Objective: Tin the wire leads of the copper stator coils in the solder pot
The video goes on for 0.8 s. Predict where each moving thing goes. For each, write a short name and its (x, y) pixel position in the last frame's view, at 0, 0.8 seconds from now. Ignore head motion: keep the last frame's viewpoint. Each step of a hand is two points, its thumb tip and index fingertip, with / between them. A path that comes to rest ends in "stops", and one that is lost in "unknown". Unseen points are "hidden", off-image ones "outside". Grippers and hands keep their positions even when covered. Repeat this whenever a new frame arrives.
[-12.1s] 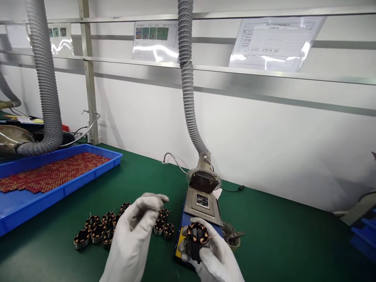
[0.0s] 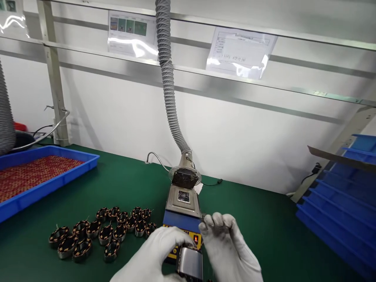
copper-wound stator coil: (190, 262) (181, 234)
left hand: (187, 275)/(194, 243) (165, 216)/(167, 210)
right hand: (230, 224)/(224, 230) (184, 236)/(174, 216)

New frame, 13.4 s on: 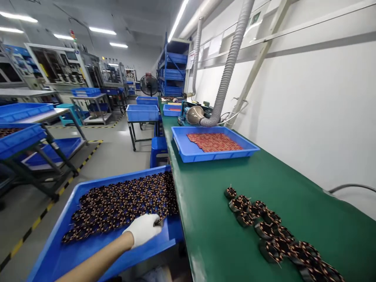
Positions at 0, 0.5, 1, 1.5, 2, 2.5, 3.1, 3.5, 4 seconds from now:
copper-wound stator coil: (271, 251) (271, 251) (282, 273) hidden hidden hidden hidden hidden hidden
left hand: (171, 228)/(171, 228) (177, 214)/(178, 208) (272, 266)/(284, 275) unknown

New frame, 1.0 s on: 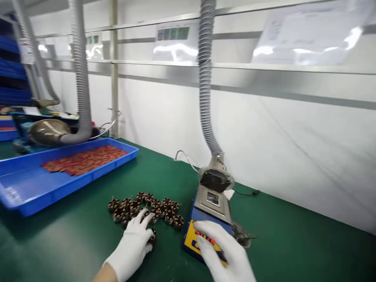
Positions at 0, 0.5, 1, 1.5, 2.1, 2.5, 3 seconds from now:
copper-wound stator coil: (150, 238) (226, 225) (223, 248) (215, 227) (214, 229) (213, 226) (209, 227)
left hand: (146, 239)/(153, 237) (217, 234)/(227, 215) (220, 270)/(228, 237) (216, 224)/(219, 226) (184, 191)/(182, 191) (207, 210)/(207, 215) (204, 209)/(204, 208)

